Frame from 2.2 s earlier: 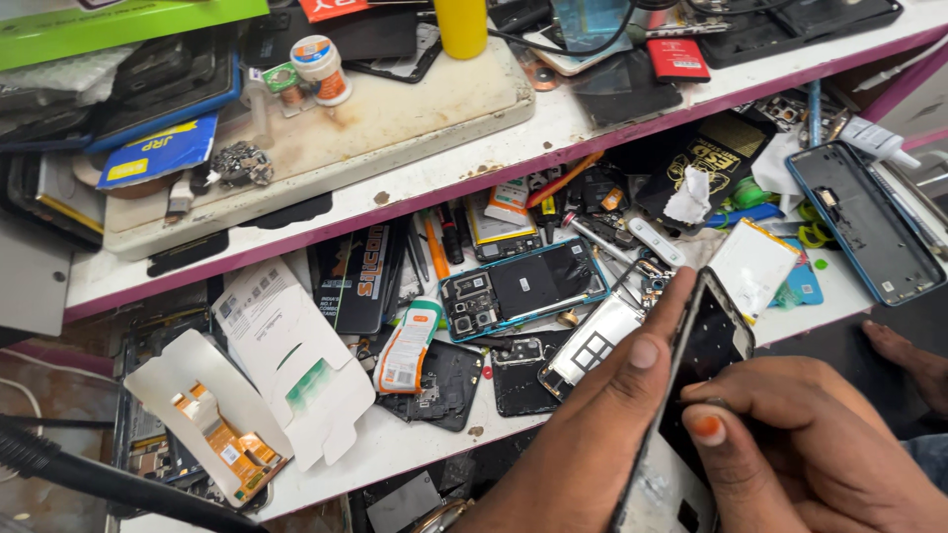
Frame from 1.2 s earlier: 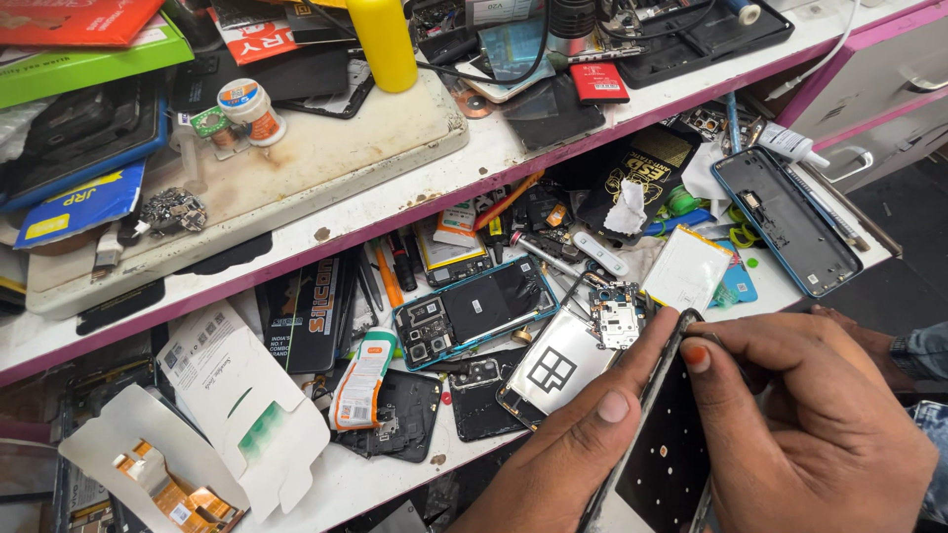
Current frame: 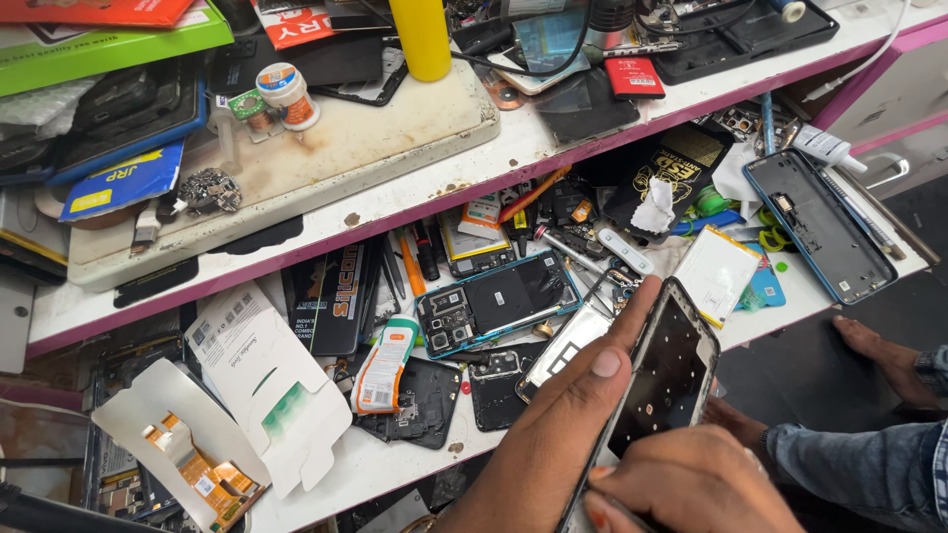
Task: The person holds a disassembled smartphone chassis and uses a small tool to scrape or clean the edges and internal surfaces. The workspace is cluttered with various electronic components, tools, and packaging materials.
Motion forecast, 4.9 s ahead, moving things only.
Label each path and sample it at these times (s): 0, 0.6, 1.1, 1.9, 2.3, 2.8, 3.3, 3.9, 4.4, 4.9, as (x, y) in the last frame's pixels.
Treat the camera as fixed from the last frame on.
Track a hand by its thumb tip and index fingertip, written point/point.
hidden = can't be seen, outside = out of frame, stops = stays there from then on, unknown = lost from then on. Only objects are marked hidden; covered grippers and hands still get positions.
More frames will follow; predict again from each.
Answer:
black and silver smartphone chassis: (649, 412) (634, 433) (637, 453) (635, 428) (637, 408) (654, 407) (654, 415) (631, 405) (689, 441) (727, 467)
small flat metal scraper blade: hidden hidden hidden hidden (657, 408) (708, 428) (760, 417) (794, 384) (821, 357) (801, 350)
left hand: (608, 345)/(651, 291) (591, 333)/(672, 312) (593, 356)/(678, 357) (582, 339)/(676, 327) (589, 341)/(649, 292) (623, 360)/(646, 299) (605, 349)/(662, 299) (537, 318)/(665, 302) (631, 365)/(709, 339) (682, 421)/(755, 352)
right hand: (592, 494)/(612, 481) (701, 404)/(702, 385) (664, 414)/(660, 373) (690, 436)/(707, 424) (656, 424)/(651, 392) (658, 419)/(672, 404) (705, 396)/(714, 393) (806, 445)/(796, 399) (809, 371)/(836, 341) (777, 357)/(812, 355)

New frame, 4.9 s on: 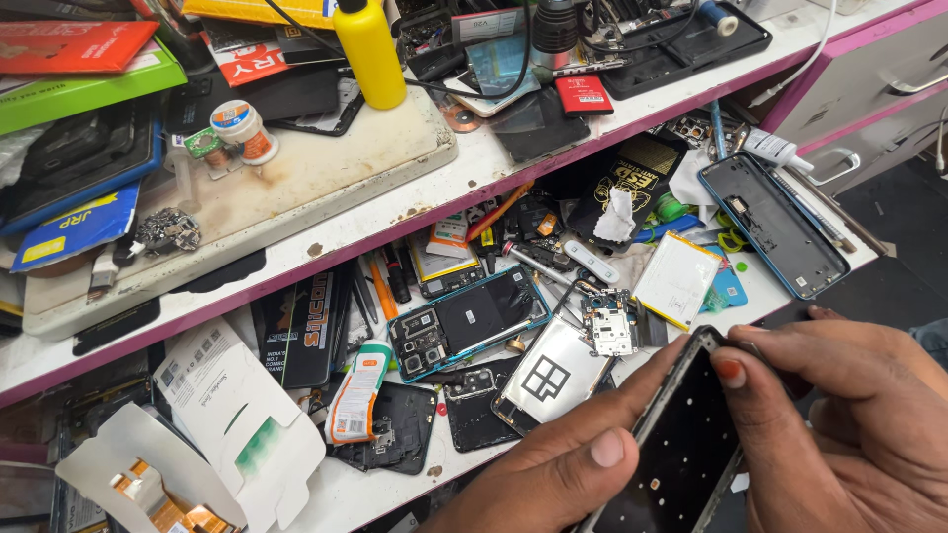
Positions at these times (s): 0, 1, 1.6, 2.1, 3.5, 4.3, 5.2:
black and silver smartphone chassis: (667, 466) (669, 461) (663, 468) (662, 465) (622, 458) (634, 463) (660, 458)
small flat metal scraper blade: (744, 348) (746, 338) (731, 359) (736, 374) (672, 390) (687, 393) (747, 391)
left hand: (615, 426)/(696, 353) (621, 435)/(695, 350) (625, 426)/(694, 357) (632, 432)/(688, 359) (577, 376)/(664, 359) (595, 394)/(669, 367) (633, 410)/(688, 357)
right hand: (723, 356)/(753, 352) (733, 353)/(761, 354) (704, 352)/(728, 351) (700, 356)/(727, 361) (660, 406)/(685, 375) (670, 408)/(697, 382) (701, 382)/(731, 402)

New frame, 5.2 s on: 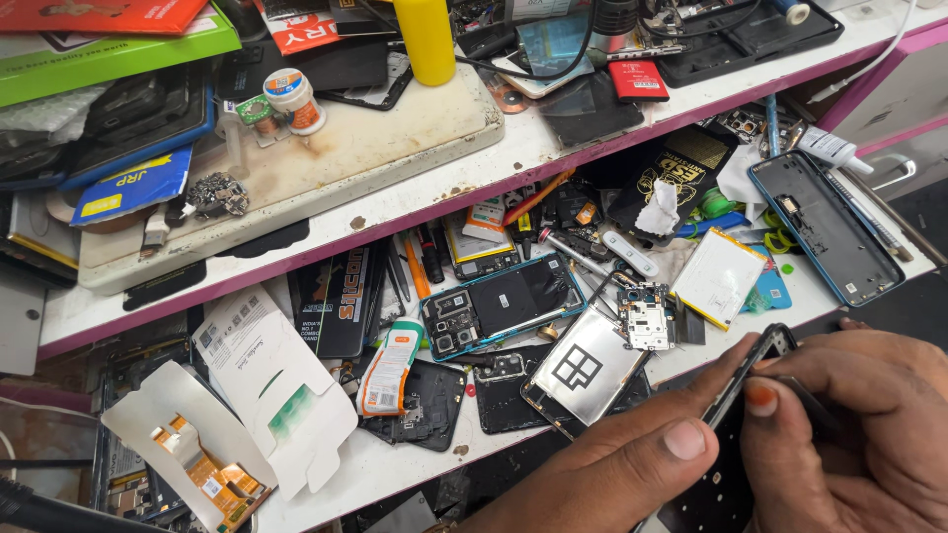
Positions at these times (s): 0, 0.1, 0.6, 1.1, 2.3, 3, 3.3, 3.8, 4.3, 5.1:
black and silver smartphone chassis: (718, 459) (718, 459) (741, 464) (751, 469) (743, 466) (740, 466) (736, 465) (729, 470) (708, 471) (737, 469)
small flat metal scraper blade: (803, 397) (802, 393) (829, 376) (842, 370) (838, 389) (828, 392) (820, 402) (806, 411) (782, 406) (843, 374)
left hand: (702, 407)/(747, 356) (706, 409)/(750, 352) (720, 416)/(763, 360) (725, 420)/(782, 356) (719, 425)/(771, 373) (716, 427)/(771, 370) (716, 428)/(771, 365) (711, 428)/(763, 362) (692, 415)/(746, 366) (687, 429)/(775, 353)
right hand: (751, 384)/(784, 407) (757, 386)/(787, 406) (787, 372)/(805, 383) (813, 365)/(837, 375) (791, 379)/(823, 400) (788, 388)/(812, 410) (768, 381)/(803, 404) (751, 384)/(795, 393) (730, 387)/(768, 381) (808, 362)/(835, 376)

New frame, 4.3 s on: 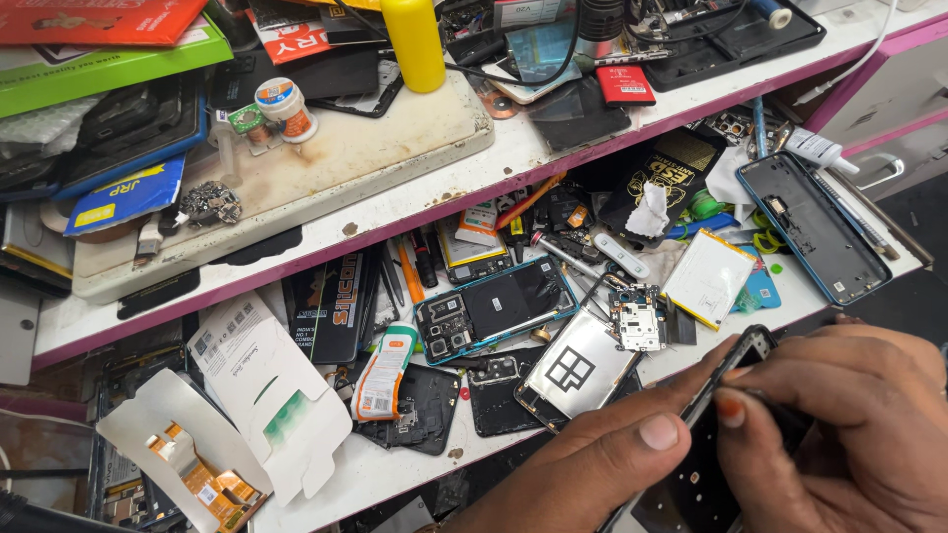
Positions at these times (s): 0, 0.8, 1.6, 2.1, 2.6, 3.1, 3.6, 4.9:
black and silver smartphone chassis: (696, 466) (722, 463) (628, 470) (628, 471) (630, 466) (632, 458) (634, 475) (646, 454)
small flat metal scraper blade: (770, 403) (830, 370) hidden hidden hidden hidden hidden (743, 341)
left hand: (678, 411)/(734, 363) (671, 424)/(760, 350) (625, 520)/(650, 395) (602, 503)/(628, 398) (604, 517)/(626, 391) outside/(620, 393) outside/(631, 408) (610, 373)/(674, 367)
right hand: (719, 385)/(755, 378) (796, 359)/(822, 372) (709, 393)/(691, 350) (707, 378)/(711, 349) (739, 353)/(742, 346) (719, 389)/(728, 359) (690, 420)/(684, 381) (730, 356)/(755, 336)

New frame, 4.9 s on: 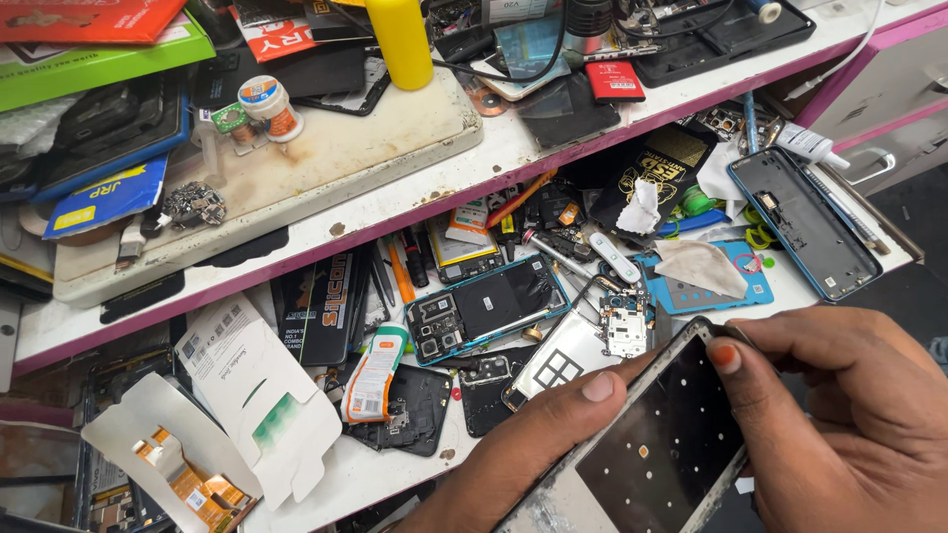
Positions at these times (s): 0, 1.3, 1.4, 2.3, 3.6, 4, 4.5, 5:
black and silver smartphone chassis: (637, 452) (657, 465) (657, 465) (617, 446) (614, 407) (614, 416) stops
small flat metal scraper blade: (733, 336) (741, 365) (741, 365) (657, 422) hidden hidden hidden hidden
left hand: (599, 371)/(665, 364) (641, 400)/(702, 372) (641, 400)/(700, 369) (594, 390)/(643, 366) (593, 349)/(650, 407) (590, 359)/(637, 409) (583, 369)/(640, 406) (588, 365)/(581, 422)
right hand: (721, 352)/(745, 332) (705, 355)/(730, 346) (706, 357)/(731, 348) (630, 407)/(649, 398) (569, 529)/(564, 503) (602, 529)/(572, 491) outside/(556, 496) (574, 515)/(572, 485)

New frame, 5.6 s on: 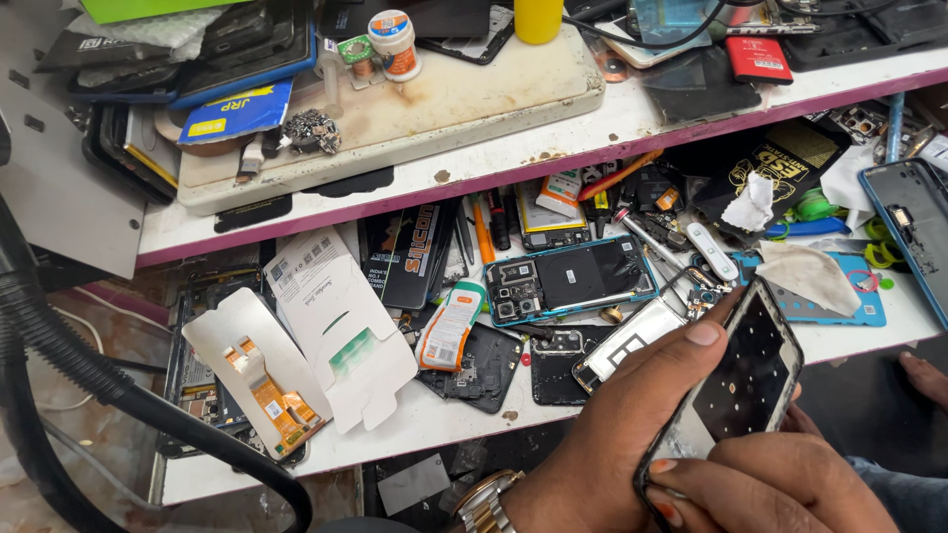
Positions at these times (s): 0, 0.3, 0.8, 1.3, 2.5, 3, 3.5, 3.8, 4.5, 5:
black and silver smartphone chassis: (720, 403) (717, 392) (723, 388) (731, 388) (748, 429) (735, 414) (717, 411) (730, 408) (738, 431) (740, 437)
small flat metal scraper blade: hidden hidden (697, 471) (727, 422) (752, 417) (696, 447) (715, 434) (726, 426) (753, 406) (761, 401)
left hand: (695, 328)/(750, 372) (686, 318)/(757, 313) (693, 341)/(733, 286) (694, 343)/(723, 283) (734, 407)/(776, 352) (726, 465)/(715, 342) (699, 333)/(772, 374) (732, 419)/(741, 315) (710, 373)/(778, 405) (743, 516)/(708, 377)
right hand: (659, 484)/(675, 467) (659, 479)/(683, 469) (687, 481)/(705, 468) (714, 434)/(737, 422) (740, 433)/(764, 409) (688, 462)/(714, 444) (654, 488)/(679, 471) (714, 444)/(735, 432) (738, 425)/(767, 411) (743, 415)/(766, 402)

